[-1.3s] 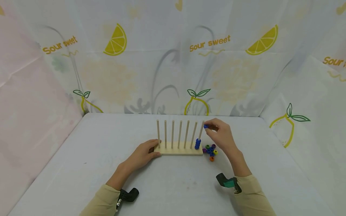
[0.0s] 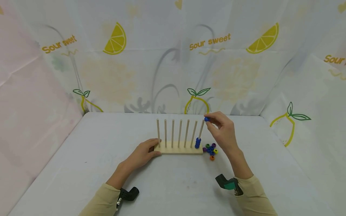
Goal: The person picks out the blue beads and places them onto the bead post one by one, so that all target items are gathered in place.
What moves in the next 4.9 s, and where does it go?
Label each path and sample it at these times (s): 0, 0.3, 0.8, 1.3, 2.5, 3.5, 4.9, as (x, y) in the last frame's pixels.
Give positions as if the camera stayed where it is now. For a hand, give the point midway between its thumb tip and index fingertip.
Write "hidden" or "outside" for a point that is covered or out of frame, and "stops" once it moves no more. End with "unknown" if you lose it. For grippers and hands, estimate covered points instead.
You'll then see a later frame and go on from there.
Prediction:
blue bead: (207, 119) (205, 119) (204, 120) (203, 121) (201, 129) (199, 134) (198, 137)
right hand: (203, 119) (201, 120) (199, 121) (199, 122) (197, 130) (196, 136) (195, 140)

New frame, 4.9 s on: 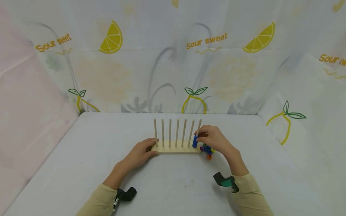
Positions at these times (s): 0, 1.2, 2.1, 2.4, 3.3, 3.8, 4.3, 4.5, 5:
blue bead: (208, 148) (208, 148) (208, 148) (208, 148) (209, 148) (209, 147) (209, 142) (207, 140) (206, 135)
right hand: (193, 140) (197, 140) (206, 145) (206, 147) (207, 147) (206, 146) (205, 143) (204, 142) (202, 136)

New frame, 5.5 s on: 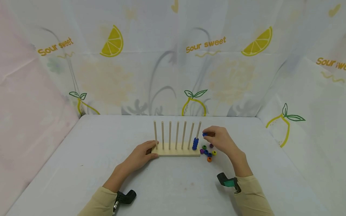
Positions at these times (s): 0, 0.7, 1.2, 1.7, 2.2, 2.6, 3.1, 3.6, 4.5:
blue bead: (205, 134) (204, 131) (204, 128) (205, 125) (204, 122) (204, 120) (201, 120) (200, 122) (198, 128)
right hand: (200, 136) (200, 132) (200, 130) (200, 126) (200, 123) (200, 121) (197, 121) (195, 123) (195, 130)

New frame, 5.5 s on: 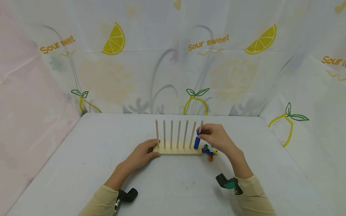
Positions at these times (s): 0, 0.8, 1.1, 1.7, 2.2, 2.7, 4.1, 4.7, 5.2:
right hand: (195, 135) (195, 138) (195, 139) (195, 139) (195, 139) (197, 139) (204, 152) stops

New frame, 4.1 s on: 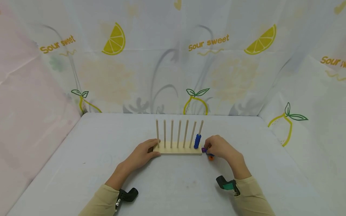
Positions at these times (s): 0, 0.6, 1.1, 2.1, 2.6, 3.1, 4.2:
blue bead: (207, 151) (207, 150) (207, 149) (206, 143) (205, 137) (206, 132) (207, 123)
right hand: (204, 152) (203, 153) (205, 152) (203, 145) (201, 139) (201, 134) (203, 125)

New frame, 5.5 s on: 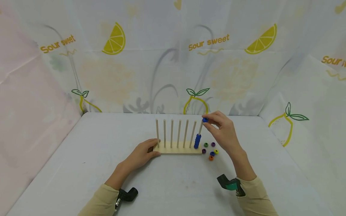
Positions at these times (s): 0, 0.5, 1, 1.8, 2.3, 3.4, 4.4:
blue bead: (205, 120) (203, 119) (202, 121) (202, 125) (200, 128) (199, 132) (199, 132)
right hand: (200, 121) (198, 121) (197, 122) (197, 126) (196, 130) (195, 135) (195, 135)

